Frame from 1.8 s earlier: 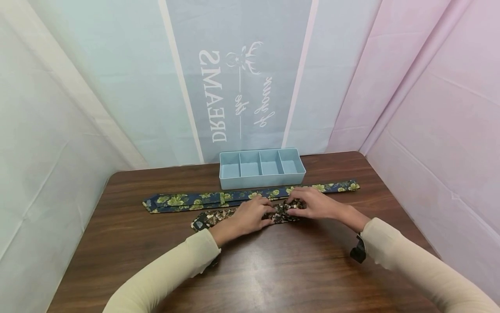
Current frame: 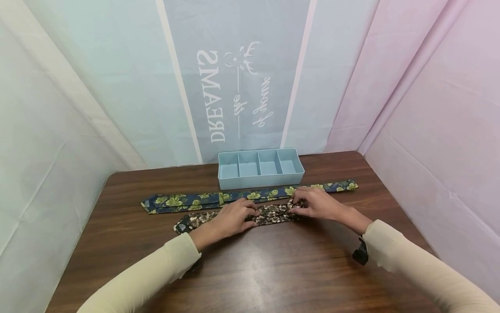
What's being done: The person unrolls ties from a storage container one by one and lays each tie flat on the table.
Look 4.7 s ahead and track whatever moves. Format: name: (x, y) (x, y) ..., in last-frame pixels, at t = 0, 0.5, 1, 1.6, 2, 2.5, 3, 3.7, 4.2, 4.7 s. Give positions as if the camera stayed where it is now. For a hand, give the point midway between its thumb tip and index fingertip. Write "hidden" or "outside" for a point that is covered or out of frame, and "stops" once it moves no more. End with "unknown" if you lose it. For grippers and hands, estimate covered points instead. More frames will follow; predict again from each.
brown floral tie: (263, 214) (259, 215) (255, 215) (255, 215) (251, 216) stops
left hand: (262, 221) (257, 222) (252, 223) (253, 220) (273, 216) (277, 219) (274, 220) (272, 220) stops
right hand: (297, 211) (300, 209) (295, 207) (297, 210) (297, 210) (301, 212) (305, 212) (309, 208) (317, 208) (323, 205)

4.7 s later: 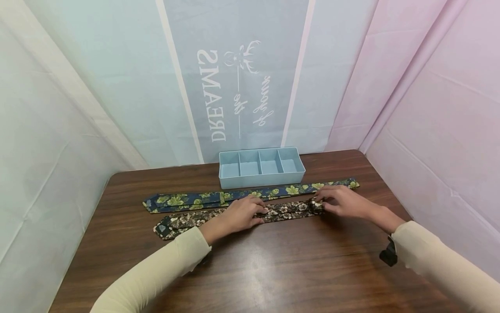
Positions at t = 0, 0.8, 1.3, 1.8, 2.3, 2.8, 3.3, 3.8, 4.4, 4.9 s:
left hand: (270, 219) (290, 214) (290, 216) (290, 217) (289, 217) (289, 217) (285, 218) (287, 216) (296, 215) (296, 216)
right hand: (324, 203) (321, 206) (322, 204) (326, 205) (331, 206) (338, 202) (337, 197) (334, 198) (335, 202) (340, 200)

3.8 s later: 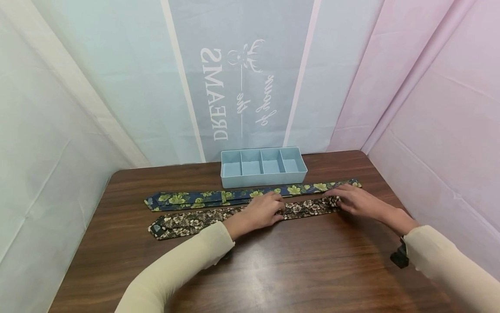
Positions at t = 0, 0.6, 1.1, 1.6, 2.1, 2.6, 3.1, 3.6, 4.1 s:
right hand: (336, 200) (337, 204) (342, 201) (348, 201) (350, 202) (356, 201) (359, 197) (362, 199) (364, 200)

